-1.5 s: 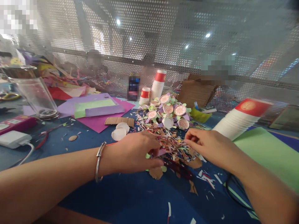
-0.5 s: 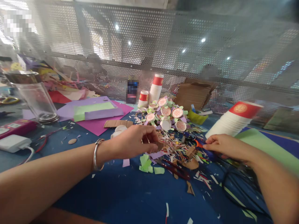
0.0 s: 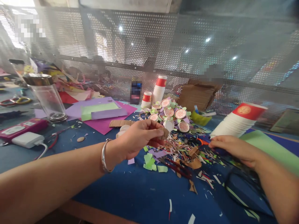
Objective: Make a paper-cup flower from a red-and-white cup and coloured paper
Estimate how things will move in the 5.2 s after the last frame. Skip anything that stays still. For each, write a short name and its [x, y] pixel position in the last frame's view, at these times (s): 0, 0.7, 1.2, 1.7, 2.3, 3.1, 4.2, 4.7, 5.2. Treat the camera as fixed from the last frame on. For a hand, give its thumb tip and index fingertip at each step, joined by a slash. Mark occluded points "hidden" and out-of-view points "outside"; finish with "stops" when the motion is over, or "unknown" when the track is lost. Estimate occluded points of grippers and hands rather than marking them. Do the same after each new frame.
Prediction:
blue hot glue gun: [209, 144] [211, 127] [209, 125] [198, 133] [192, 135] [192, 136] [202, 130] [207, 138] [206, 141]
small brown cardboard disc: [163, 133] [153, 133] [155, 134] [151, 129] [152, 131] [152, 132] [154, 133] stops
left hand: [164, 130]/[161, 132] [153, 136]/[155, 129] [156, 136]/[156, 135] [156, 133]/[153, 130] [155, 136]/[154, 131] [156, 136]/[154, 131] [155, 135]/[156, 134] [155, 137]/[160, 136] [153, 135]/[158, 133]
right hand: [207, 141]/[213, 149] [205, 128]/[210, 135] [205, 135]/[203, 134] [187, 142]/[191, 153] [183, 143]/[191, 155] [184, 143]/[189, 153] [191, 135]/[205, 153] [202, 136]/[207, 150] [187, 137]/[189, 140]

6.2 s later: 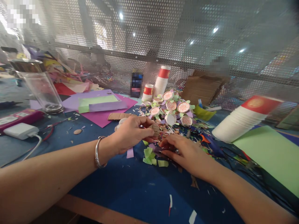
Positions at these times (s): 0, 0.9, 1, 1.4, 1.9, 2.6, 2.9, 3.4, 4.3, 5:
small brown cardboard disc: [156, 129] [158, 138] [158, 138] [160, 139] [161, 135] [164, 140] [165, 142] [165, 138] [163, 140] [164, 135]
small purple paper strip: [160, 149] [163, 141] [163, 142] [164, 144] [165, 144] [159, 144] [157, 145] [155, 142] [153, 138] [154, 130]
left hand: [155, 133]/[158, 130] [160, 141]/[164, 140] [161, 142]/[163, 141] [165, 145]/[163, 142] [162, 142]/[160, 132] [170, 147]/[161, 131] [165, 149]/[163, 137] [171, 144]/[163, 137] [162, 146]/[162, 138] [167, 140]/[161, 132]
right hand: [163, 150]/[162, 150] [164, 143]/[168, 152] [164, 145]/[169, 152] [163, 145]/[168, 153] [171, 137]/[172, 147] [169, 140]/[171, 148] [166, 139]/[169, 147] [170, 137]/[167, 137] [168, 139]/[169, 145] [173, 139]/[170, 139]

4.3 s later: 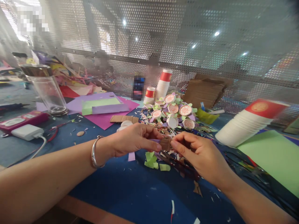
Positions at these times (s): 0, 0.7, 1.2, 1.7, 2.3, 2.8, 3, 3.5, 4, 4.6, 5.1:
small brown cardboard disc: [165, 144] [166, 138] [161, 141] [165, 149] [160, 147] [160, 141] [160, 140] [160, 143] [162, 148] [163, 150] [163, 152]
small purple paper strip: [155, 141] [156, 133] [160, 131] [170, 142] [175, 141] [174, 145] [174, 144] [171, 146] [168, 147] [166, 149] [165, 150]
left hand: [164, 150]/[164, 142] [169, 143]/[163, 135] [165, 143]/[159, 132] [166, 153]/[168, 153] [162, 143]/[167, 142] [163, 141]/[164, 137] [162, 142]/[163, 138] [162, 145]/[162, 139] [163, 151]/[163, 145] [166, 150]/[164, 147] [165, 150]/[163, 149]
right hand: [170, 142]/[171, 149] [175, 143]/[172, 142] [171, 149]/[166, 148] [169, 142]/[170, 147] [171, 145]/[170, 144] [169, 148]/[167, 145] [169, 146]/[169, 144] [168, 146]/[170, 145] [168, 146]/[169, 146] [166, 146]/[167, 147] [166, 147]/[165, 147]

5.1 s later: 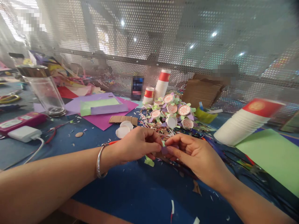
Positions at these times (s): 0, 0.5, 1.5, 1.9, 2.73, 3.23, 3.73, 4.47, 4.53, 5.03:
small brown cardboard disc: [162, 152] [162, 149] [163, 146] [165, 149] [154, 130] [156, 132] [158, 134] [158, 136] [158, 137] [162, 143]
small purple paper strip: [165, 150] [167, 146] [170, 137] [171, 139] [157, 119] [158, 121] [159, 123] [160, 125] [160, 126] [166, 133]
brown cardboard scrap: hidden hidden hidden hidden [201, 165] [201, 165] [201, 165] [195, 164] [193, 163] [177, 151]
left hand: [165, 149]/[162, 149] [164, 146]/[161, 145] [165, 141]/[160, 141] [166, 144]/[162, 144] [155, 125]/[152, 128] [155, 126]/[152, 128] [157, 129]/[153, 132] [159, 131]/[154, 133] [159, 131]/[154, 133] [163, 140]/[158, 140]
right hand: [166, 147]/[164, 147] [170, 142]/[169, 141] [168, 143]/[167, 148] [168, 143]/[171, 153] [182, 137]/[181, 141] [185, 156]/[187, 161] unknown

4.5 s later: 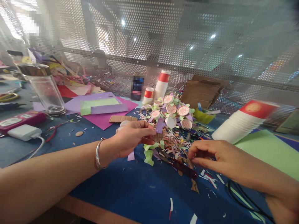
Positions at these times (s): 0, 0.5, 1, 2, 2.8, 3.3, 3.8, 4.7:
small brown cardboard disc: [158, 136] [162, 142] [163, 146] hidden [162, 138] [165, 144] stops
small purple paper strip: [160, 126] [165, 133] [167, 136] [169, 138] [166, 128] [169, 134] [170, 135] [170, 137]
brown cardboard scrap: [192, 162] [176, 150] hidden hidden [180, 141] hidden hidden hidden
left hand: [159, 131]/[154, 133] [163, 139]/[158, 139] [163, 145]/[160, 144] [161, 145]/[162, 146] [160, 137]/[157, 137] [160, 143]/[159, 143] [163, 144]/[160, 144] [161, 147]/[160, 147]
right hand: [191, 159]/[192, 164] [174, 145]/[170, 148] [169, 144]/[168, 145] [172, 146]/[171, 145] [180, 137]/[182, 138] [171, 143]/[170, 145] [168, 141]/[172, 140] [170, 143]/[170, 145]

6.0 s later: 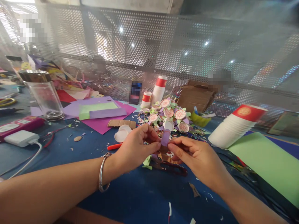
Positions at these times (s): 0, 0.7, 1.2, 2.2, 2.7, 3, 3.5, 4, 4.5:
small brown cardboard disc: [164, 149] [163, 147] [163, 148] [164, 149] [155, 134] [156, 135] [154, 133] [155, 136] [166, 146]
small purple paper strip: [166, 138] [161, 135] [157, 137] [149, 139] [145, 140] [146, 141] [145, 139] [147, 145] [160, 153]
left hand: [163, 146]/[157, 141] [165, 143]/[158, 144] [165, 145]/[161, 145] [162, 153]/[161, 151] [153, 135]/[150, 134] [154, 135]/[152, 136] [153, 134]/[149, 133] [156, 140]/[154, 140] [170, 151]/[160, 147]
right hand: [168, 146]/[167, 149] [164, 151]/[163, 153] [167, 149]/[168, 154] [171, 146]/[172, 151] [199, 144]/[203, 147] [182, 143]/[186, 148] [171, 158]/[170, 161] [171, 147]/[170, 149] [165, 150]/[168, 157]

